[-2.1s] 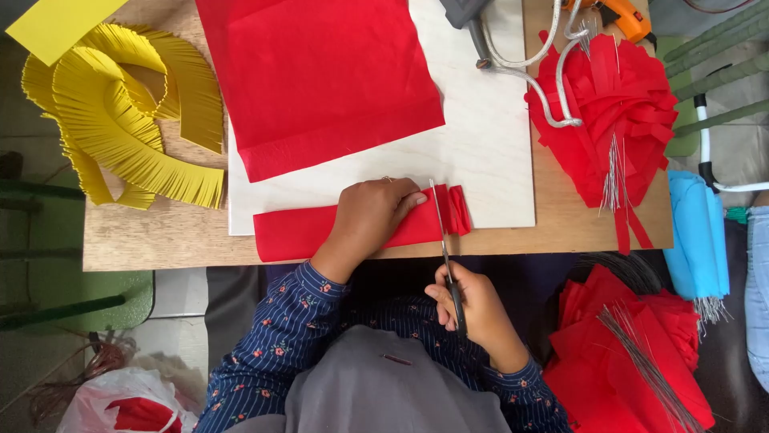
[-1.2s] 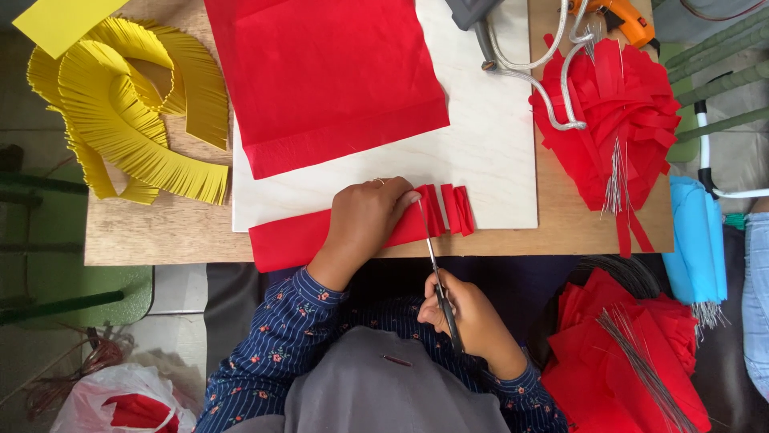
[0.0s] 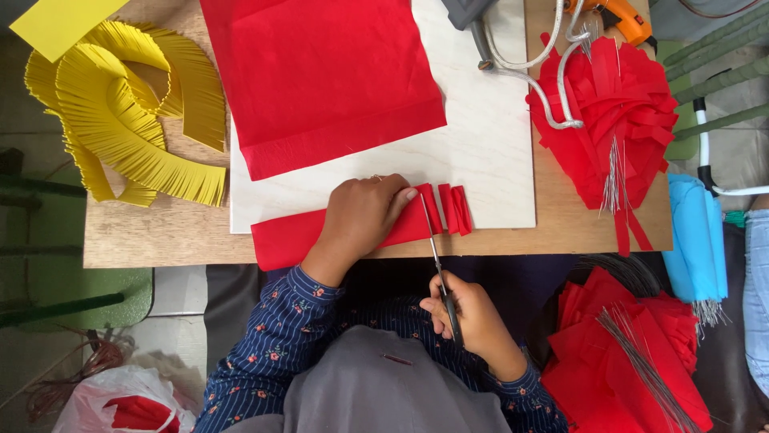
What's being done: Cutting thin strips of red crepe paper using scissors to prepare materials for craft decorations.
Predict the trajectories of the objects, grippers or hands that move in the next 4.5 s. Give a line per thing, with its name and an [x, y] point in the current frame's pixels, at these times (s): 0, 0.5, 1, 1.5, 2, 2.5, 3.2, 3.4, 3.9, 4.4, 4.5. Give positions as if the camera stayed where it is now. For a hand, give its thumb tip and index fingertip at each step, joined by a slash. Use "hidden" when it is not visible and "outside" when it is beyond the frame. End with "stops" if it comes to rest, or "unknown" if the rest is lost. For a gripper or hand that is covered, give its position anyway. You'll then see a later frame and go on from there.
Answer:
black-handled scissors: [439, 269] [438, 267] [437, 261] [437, 261] [464, 203] [458, 196] [476, 189] [497, 164] [445, 255] [437, 251] [437, 249]
folded red crepe paper band: [346, 226] [349, 225] [348, 224] [343, 227] [332, 238] [339, 224] [339, 221] stops
thick red paper strip: [463, 209] [463, 209] [463, 209] [463, 209] [463, 209] [463, 209] [456, 193] [464, 183] [477, 192] stops
thin red paper strip: [448, 208] [448, 208] [448, 208] [448, 208] [448, 208] [448, 208] [439, 197] [450, 192] [458, 193] stops
left hand: [413, 191]/[397, 195] [410, 194]/[398, 197] [408, 197]/[403, 196] [405, 196]/[400, 196] [397, 208]/[391, 207] [386, 198]/[374, 195] [387, 192]/[377, 190] [385, 190]/[375, 187] [382, 185]/[374, 186] stops
right hand: [421, 302]/[436, 305] [421, 299]/[433, 299] [416, 289]/[426, 291] [416, 287]/[424, 290] [405, 249]/[439, 233] [411, 226]/[439, 221] [441, 217]/[452, 206] [456, 197]/[469, 185] [439, 260]/[456, 256] [437, 248]/[449, 245] [440, 245]/[445, 242]

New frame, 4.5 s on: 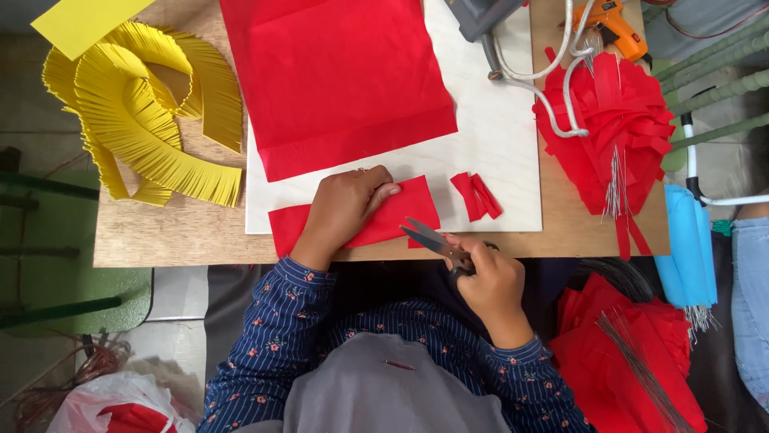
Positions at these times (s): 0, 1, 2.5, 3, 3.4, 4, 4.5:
black-handled scissors: [448, 250] [453, 241] [467, 294] [452, 281] [451, 277] stops
folded red crepe paper band: [354, 218] [354, 218] [370, 222] stops
thin red paper strip: [421, 243] [430, 239] [498, 155] stops
left hand: [397, 186]/[389, 188] [395, 186]/[388, 188] [420, 196]/[403, 197] stops
right hand: [451, 247]/[456, 243] [464, 249]/[465, 239] [451, 327]/[447, 316] [429, 301]/[435, 295] [427, 297]/[437, 295] stops

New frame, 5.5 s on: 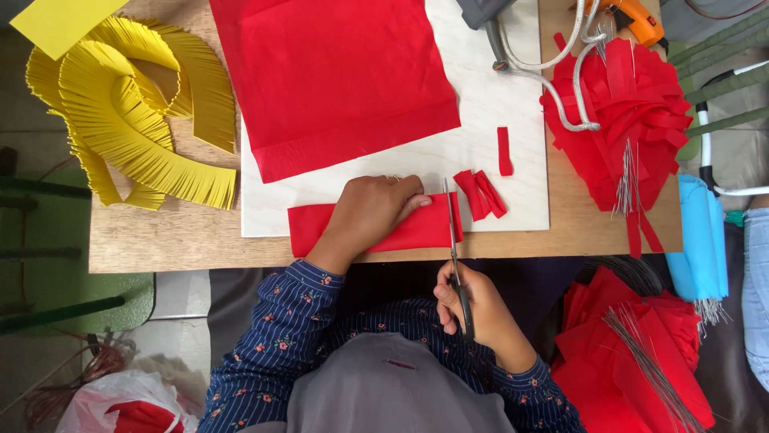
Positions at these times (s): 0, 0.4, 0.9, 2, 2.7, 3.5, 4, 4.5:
black-handled scissors: [455, 261] [455, 261] [455, 255] [466, 167] [475, 172] [441, 280] [446, 278] [447, 276]
folded red crepe paper band: [375, 225] [374, 226] [372, 225] [342, 202] [354, 198] [365, 219] stops
thin red paper strip: hidden hidden [455, 214] hidden [457, 184] [461, 200] stops
left hand: [425, 200]/[415, 196] [425, 200]/[415, 196] [422, 196]/[415, 194] [422, 175]/[405, 158] [412, 171]/[410, 172] [426, 189]/[415, 193] stops
right hand: [434, 285]/[439, 293] [431, 285]/[434, 292] [433, 281]/[436, 288] [414, 204]/[433, 169] [428, 202]/[443, 176] [415, 317]/[422, 292] [424, 303]/[429, 298] [425, 305]/[431, 300]

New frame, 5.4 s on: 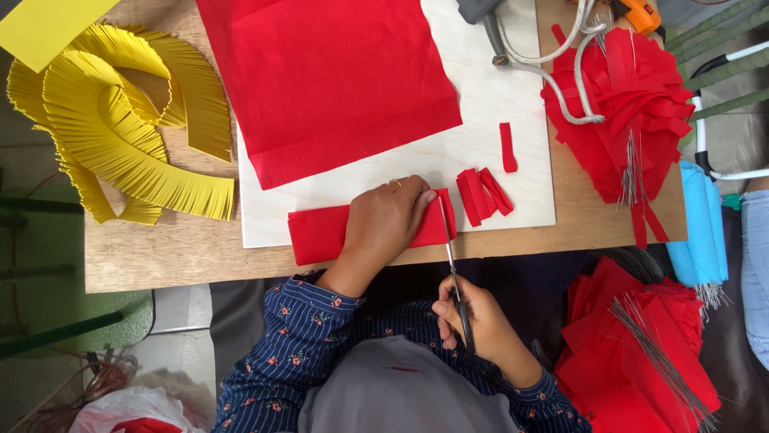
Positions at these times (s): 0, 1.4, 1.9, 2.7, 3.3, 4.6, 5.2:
black-handled scissors: [454, 275] [453, 264] [468, 258] [451, 279] [448, 275] [444, 269] [444, 268]
left hand: [430, 193]/[418, 197] [430, 192]/[418, 197] [427, 192]/[423, 194] [426, 188]/[416, 194] [426, 187]/[416, 193] [408, 195]/[405, 189] [407, 194]/[406, 190]
right hand: [433, 303]/[442, 307] [431, 292]/[438, 296] [451, 286]/[446, 288] [435, 310]/[438, 306] [430, 305]/[437, 307] [423, 297]/[435, 300] [424, 297]/[436, 301]

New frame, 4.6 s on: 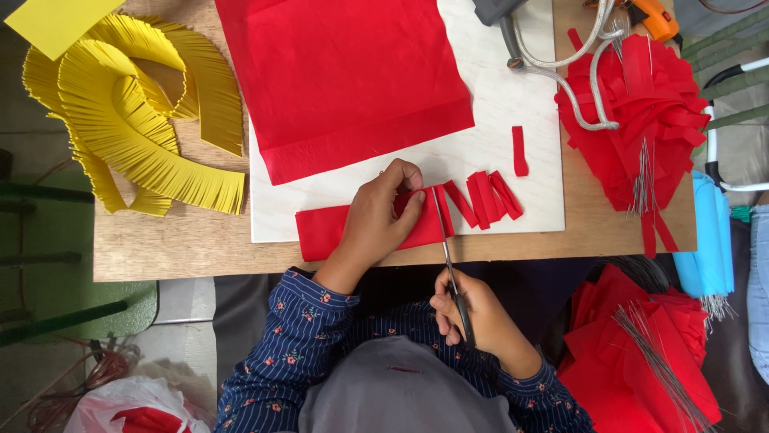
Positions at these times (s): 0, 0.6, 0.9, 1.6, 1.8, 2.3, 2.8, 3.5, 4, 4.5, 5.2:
black-handled scissors: [451, 271] [451, 269] [449, 262] [474, 264] [520, 228] [499, 195] [489, 271] [450, 285] [451, 283] [452, 280] [451, 275]
folded red crepe paper band: [375, 224] [373, 224] [375, 225] [363, 231] [366, 242] [378, 230] [370, 226] [378, 233] stops
left hand: [418, 195]/[416, 190] [417, 195]/[417, 191] [421, 200]/[419, 194] [414, 200]/[416, 199] [428, 221]/[427, 221] [419, 203]/[415, 199] [403, 195]/[403, 195] [413, 203]/[410, 202] stops
right hand: [429, 298]/[440, 302] [430, 299]/[441, 303] [428, 292]/[437, 297] [460, 277]/[448, 285] [462, 260]/[478, 235] [444, 221]/[468, 215] [477, 325]/[460, 296] [430, 319]/[433, 304] [431, 315]/[436, 304] [432, 307]/[439, 306] [431, 308]/[438, 308]

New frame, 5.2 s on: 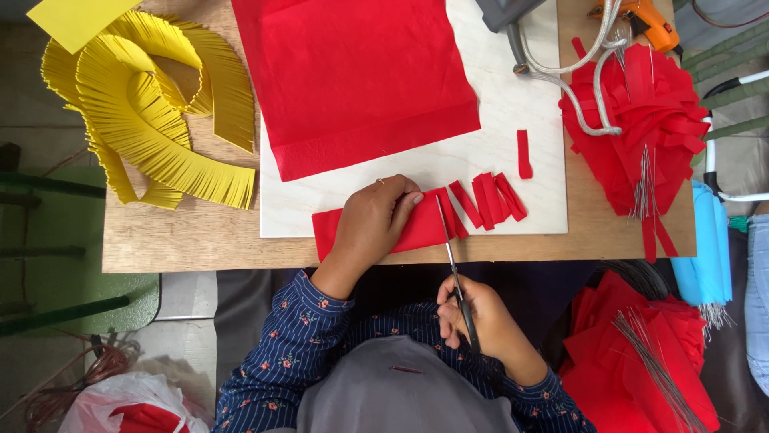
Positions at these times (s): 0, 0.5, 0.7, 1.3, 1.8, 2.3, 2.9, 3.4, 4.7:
black-handled scissors: [455, 274] [452, 263] [453, 263] [466, 264] [454, 287] [448, 281] [448, 275] [448, 271] [446, 259]
right hand: [435, 306]/[442, 306] [430, 293]/[439, 296] [431, 293]/[441, 297] [457, 299]/[444, 297] [438, 326]/[441, 315] [429, 310]/[435, 304] [429, 305]/[435, 303] [430, 305]/[441, 307] [429, 290]/[433, 293]

